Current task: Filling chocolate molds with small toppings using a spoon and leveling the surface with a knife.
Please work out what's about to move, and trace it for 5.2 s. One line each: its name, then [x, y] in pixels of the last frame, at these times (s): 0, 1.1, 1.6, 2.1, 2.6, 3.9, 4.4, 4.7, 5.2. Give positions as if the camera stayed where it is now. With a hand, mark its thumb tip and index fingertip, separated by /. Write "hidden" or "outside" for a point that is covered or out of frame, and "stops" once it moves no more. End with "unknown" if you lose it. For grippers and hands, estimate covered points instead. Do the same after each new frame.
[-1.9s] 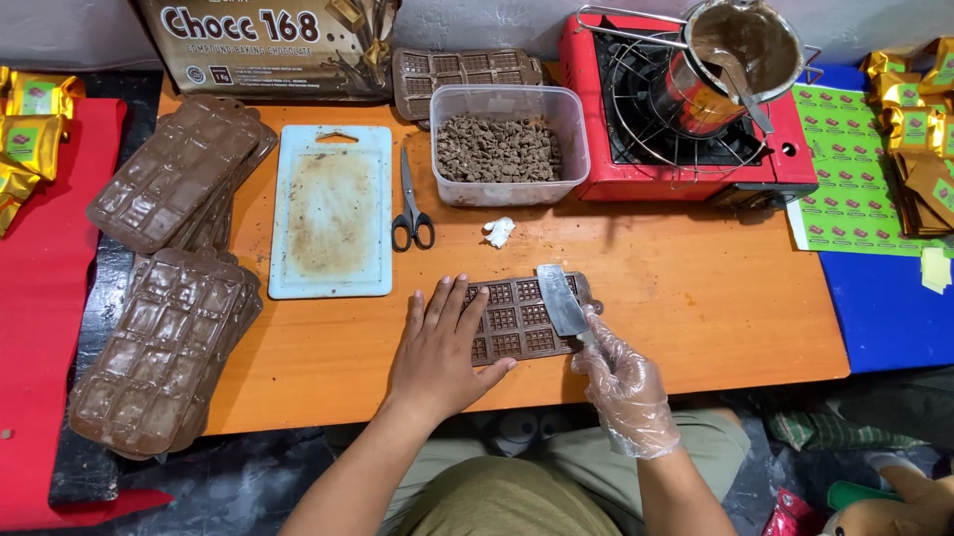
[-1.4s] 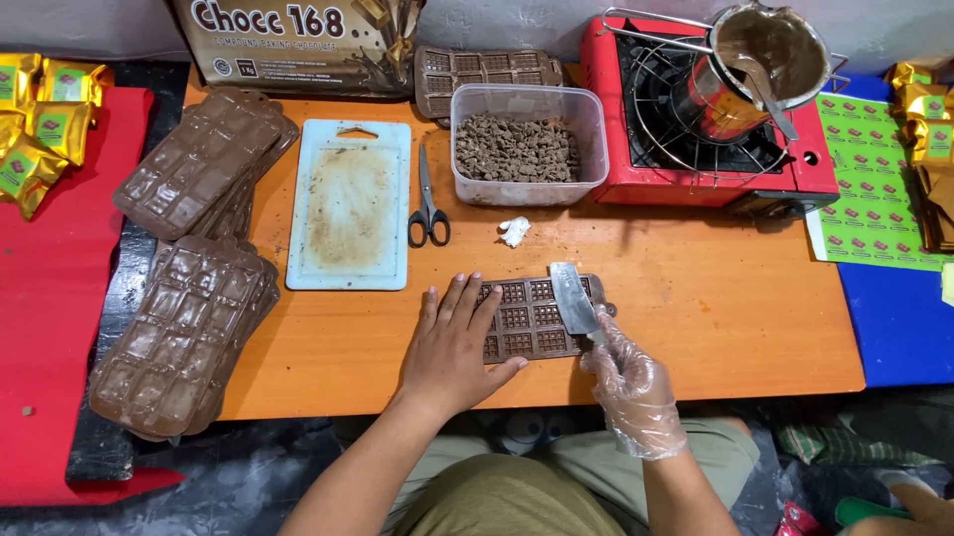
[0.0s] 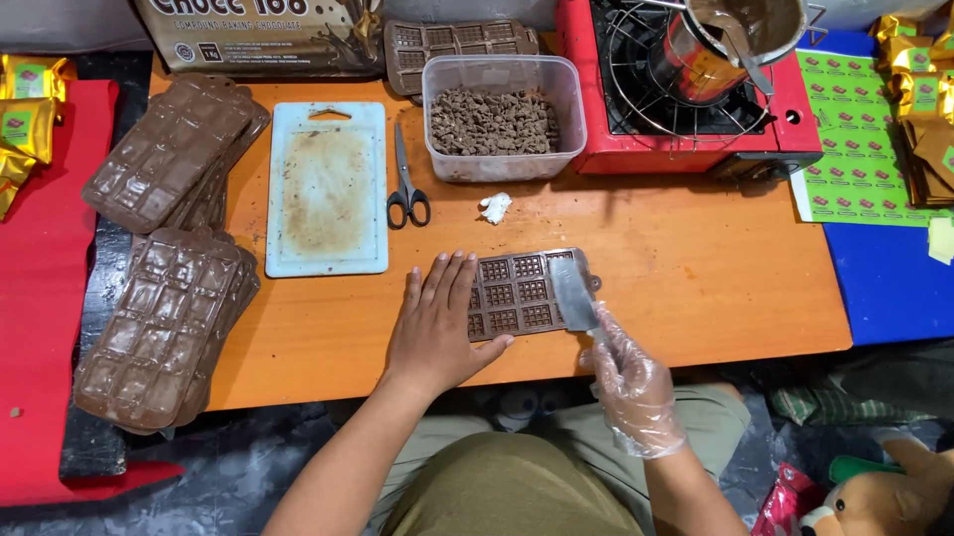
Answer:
white-handled knife: [580, 310] [580, 329] [542, 334] [557, 334] [525, 335] [516, 312] [600, 305] [603, 304] [572, 304]
left hand: [509, 340]/[471, 259] [509, 340]/[471, 260] [511, 341]/[471, 259] [453, 349]/[438, 300] [450, 348]/[433, 296] [451, 349]/[424, 292] [488, 341]/[450, 274] [497, 341]/[454, 271] [496, 342]/[452, 269]
right hand: [599, 348]/[602, 309] [599, 373]/[602, 333] [567, 379]/[562, 333] [579, 378]/[579, 334] [549, 379]/[545, 334] [539, 351]/[534, 308] [616, 345]/[622, 309] [620, 341]/[624, 306] [590, 339]/[594, 303]

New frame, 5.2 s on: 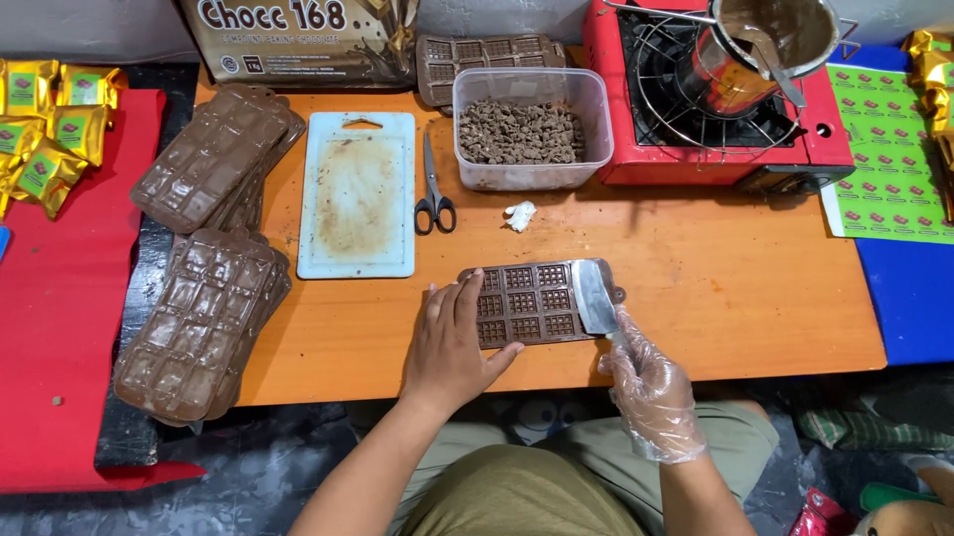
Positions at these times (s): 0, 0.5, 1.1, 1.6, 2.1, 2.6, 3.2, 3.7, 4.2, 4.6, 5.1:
white-handled knife: [598, 313] [539, 319] [551, 314] [618, 306] [576, 298] [535, 298] [506, 304] [516, 311] [519, 315] [523, 325] [531, 275]
left hand: [520, 348]/[479, 274] [519, 350]/[477, 273] [513, 349]/[474, 275] [513, 350]/[473, 273] [504, 349]/[468, 269] [501, 351]/[468, 273] stops
right hand: [616, 347]/[620, 312] [561, 359]/[557, 314] [575, 350]/[572, 307] [634, 338]/[641, 306] [596, 331]/[598, 296] [561, 327]/[556, 296] [533, 331]/[516, 299] [546, 334]/[527, 307] [554, 343]/[531, 309] [552, 339]/[533, 321] [569, 287]/[572, 286]

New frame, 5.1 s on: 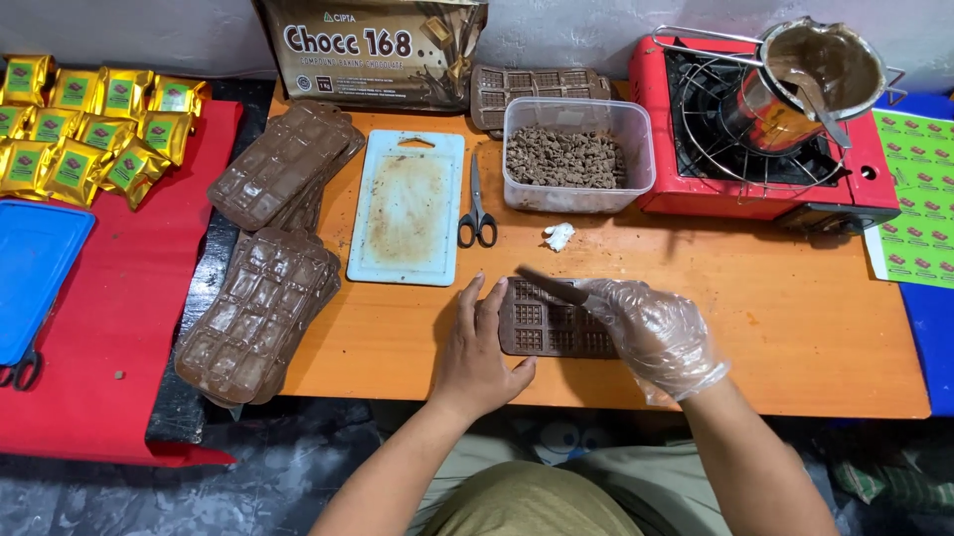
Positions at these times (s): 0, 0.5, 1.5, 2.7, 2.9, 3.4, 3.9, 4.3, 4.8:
white-handled knife: [568, 293] [557, 302] [544, 280] [538, 307] [535, 307] [554, 306] [709, 303] [713, 234] [699, 237]
right hand: [604, 307]/[607, 306] [596, 298]/[609, 313] [590, 272]/[605, 271] [572, 286]/[601, 306] [567, 293]/[593, 305] [582, 301]/[591, 290] [733, 306]/[733, 309] [709, 245]/[709, 239] [695, 240]/[666, 231]

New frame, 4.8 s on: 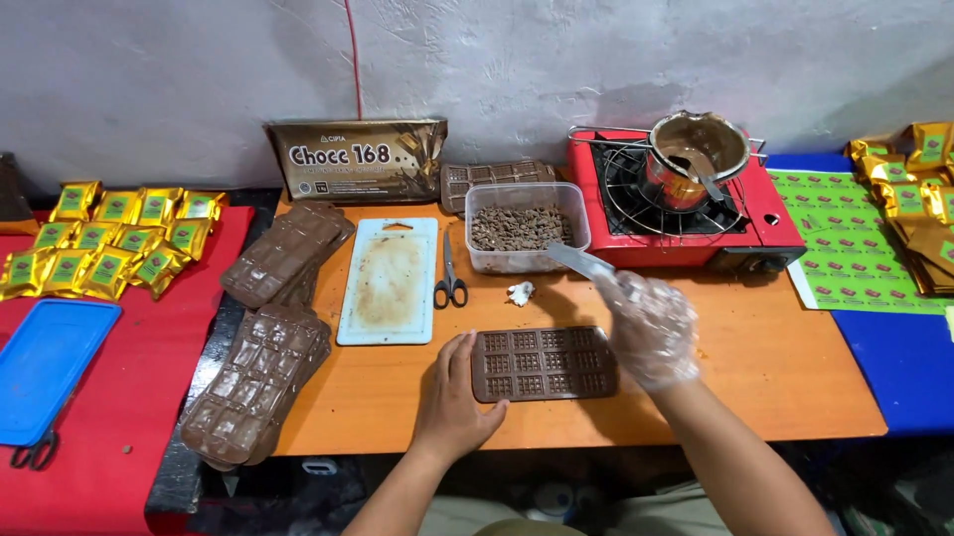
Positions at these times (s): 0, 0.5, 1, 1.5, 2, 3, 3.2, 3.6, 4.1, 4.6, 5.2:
brown silicone waffle chocolate mold: [543, 363] [552, 365] [561, 371] [564, 381] [543, 378] [530, 203] [535, 246] [542, 281] [549, 368] stops
white-handled knife: [593, 268] [652, 340] [662, 350] stops
left hand: [506, 401]/[473, 334] [508, 373]/[459, 321] [510, 381]/[476, 310] [498, 363]/[481, 314] [472, 350]/[470, 310] [469, 208]/[470, 216] [476, 259]/[472, 271] [463, 278]/[474, 275] [473, 364]/[454, 317] [513, 412]/[484, 354] [511, 415]/[481, 355]
right hand: [620, 280]/[594, 274] [679, 351]/[669, 335] [598, 358]/[605, 324] [595, 352]/[593, 333] [584, 349]/[566, 344] [575, 225]/[591, 230] [556, 267]/[580, 274] [611, 278]/[606, 284] [608, 346]/[615, 319] [580, 397]/[584, 367] [582, 394]/[589, 367]

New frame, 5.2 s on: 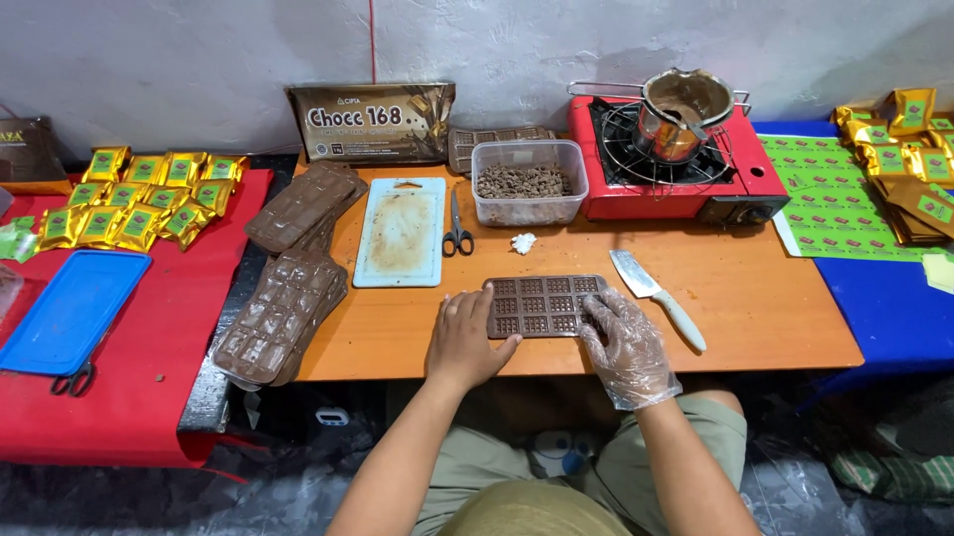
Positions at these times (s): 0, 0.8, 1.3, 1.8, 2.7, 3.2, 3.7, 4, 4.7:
chocolate-coated metal spoon: [693, 127] [693, 127] [691, 125] [698, 111] [694, 97] [712, 103] [702, 112] [690, 106] [694, 116]
left hand: [515, 341]/[488, 289] [517, 340]/[491, 297] [780, 287]/[804, 241] unknown
right hand: [581, 325]/[587, 299] [597, 321]/[603, 294] [703, 151]/[715, 114] [702, 107]/[700, 95] [707, 68]/[705, 66] [719, 64]/[715, 78] [712, 73]/[714, 76] [701, 61]/[700, 67] [707, 74]/[712, 74]

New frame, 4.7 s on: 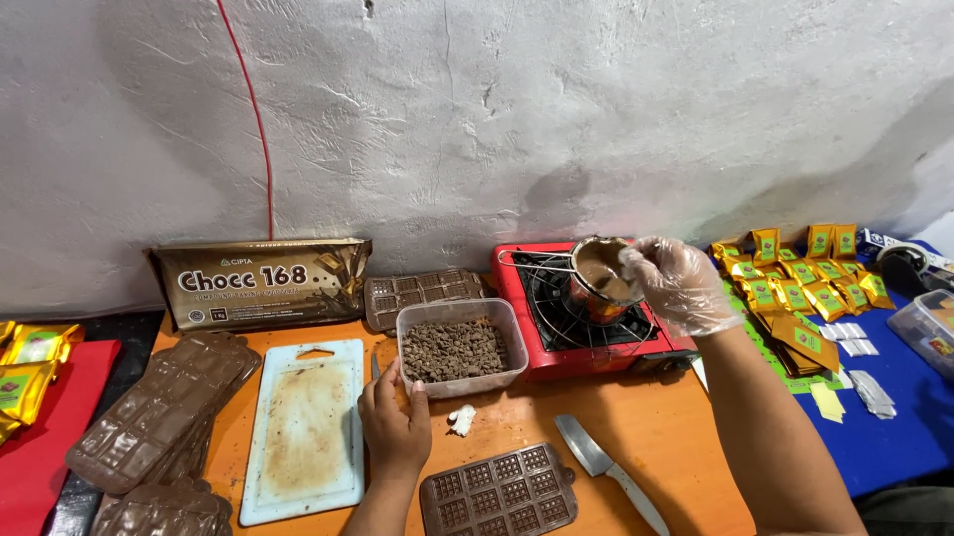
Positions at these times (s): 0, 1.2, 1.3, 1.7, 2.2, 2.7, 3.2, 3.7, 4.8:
chocolate-coated metal spoon: [617, 278] [618, 275] [606, 273] [604, 274] [613, 278] [626, 283] [618, 282] [608, 269] [636, 266]
right hand: [633, 258]/[636, 254] [628, 261]/[634, 263] [626, 263]/[621, 262] [625, 269]/[619, 266] [631, 266]/[623, 264] [635, 270]/[645, 270] [632, 274]/[642, 274] [624, 272]/[628, 272] [641, 252]/[635, 254]

